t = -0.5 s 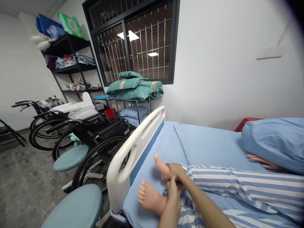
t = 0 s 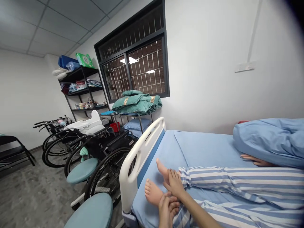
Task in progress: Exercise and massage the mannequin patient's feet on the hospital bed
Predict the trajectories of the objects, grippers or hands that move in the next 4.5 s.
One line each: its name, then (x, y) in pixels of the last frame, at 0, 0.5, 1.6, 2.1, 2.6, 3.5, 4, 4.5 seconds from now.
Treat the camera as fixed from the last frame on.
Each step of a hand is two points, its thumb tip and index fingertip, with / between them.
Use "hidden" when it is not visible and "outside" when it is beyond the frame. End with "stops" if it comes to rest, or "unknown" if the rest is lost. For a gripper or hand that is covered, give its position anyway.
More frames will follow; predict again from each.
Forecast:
mannequin's left foot: (154, 193) (150, 191) (157, 191) (157, 192) (157, 192) (156, 190) (157, 187) (158, 187)
left hand: (171, 196)/(171, 193) (154, 210)/(153, 209) (166, 195)/(177, 201) (166, 193)/(172, 199) (167, 201)/(173, 202) (169, 197)/(174, 199) (169, 191)/(174, 193) (169, 193)/(174, 195)
right hand: (165, 182)/(168, 171) (152, 181)/(149, 180) unknown

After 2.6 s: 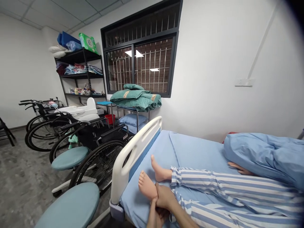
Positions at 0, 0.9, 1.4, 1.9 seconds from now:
left hand: (156, 197)/(162, 198) (160, 193)/(164, 195) (160, 187)/(164, 189) (159, 189)/(163, 191)

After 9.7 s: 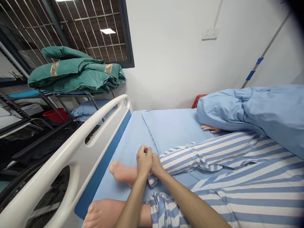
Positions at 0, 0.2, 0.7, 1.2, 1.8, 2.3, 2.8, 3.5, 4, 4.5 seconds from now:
mannequin's right foot: (123, 173) (123, 173) (119, 172) (126, 177) (127, 176) (129, 179) (127, 181) (129, 181) (130, 178) (131, 176)
left hand: (149, 147)/(149, 152) (147, 152)/(150, 154) (144, 172)/(141, 170) (115, 167)/(117, 166) (119, 166)/(119, 167) (121, 173)/(119, 170) (112, 182)/(115, 179) (122, 180)/(117, 177) (124, 180)/(121, 176) (128, 173)/(126, 172)
right hand: (144, 156)/(144, 160) (150, 149)/(152, 158) (147, 155)/(150, 162) (131, 191)/(133, 171) (128, 191)/(134, 171) (130, 192)/(133, 172) (130, 193)/(134, 173) (130, 191)/(133, 173) (130, 190)/(133, 172) (131, 188)/(132, 172)

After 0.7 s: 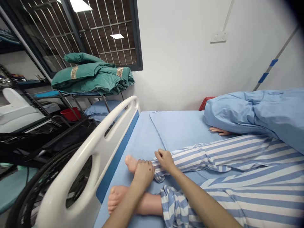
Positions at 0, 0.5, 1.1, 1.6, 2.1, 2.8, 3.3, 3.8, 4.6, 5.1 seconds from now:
mannequin's right foot: (133, 165) (138, 170) (139, 169) (141, 172) (140, 174) (141, 173) (142, 171) (142, 170) (141, 173) (139, 173)
left hand: (154, 167)/(151, 166) (130, 159)/(131, 160) (132, 160)/(132, 161) (135, 166)/(132, 164) (127, 173)/(129, 170) (135, 172)/(131, 169) (136, 173)/(134, 169) (139, 167)/(138, 166) (135, 162)/(135, 163) (131, 163)/(132, 163)
right hand: (157, 152)/(159, 159) (142, 183)/(144, 167) (140, 183)/(144, 167) (142, 184)/(144, 167) (141, 185)/(145, 168) (141, 183)/(143, 168) (141, 183)/(143, 167) (142, 181)/(142, 167) (141, 182)/(143, 167) (141, 182)/(145, 169)

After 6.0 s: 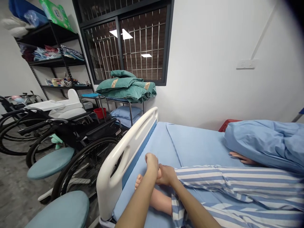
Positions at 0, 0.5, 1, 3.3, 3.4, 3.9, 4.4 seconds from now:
left hand: (155, 170)/(154, 168) (156, 167)/(155, 166) (156, 166)/(155, 166) (152, 161)/(152, 161) (152, 163)/(152, 162) (157, 169)/(154, 168) (153, 160)/(152, 160)

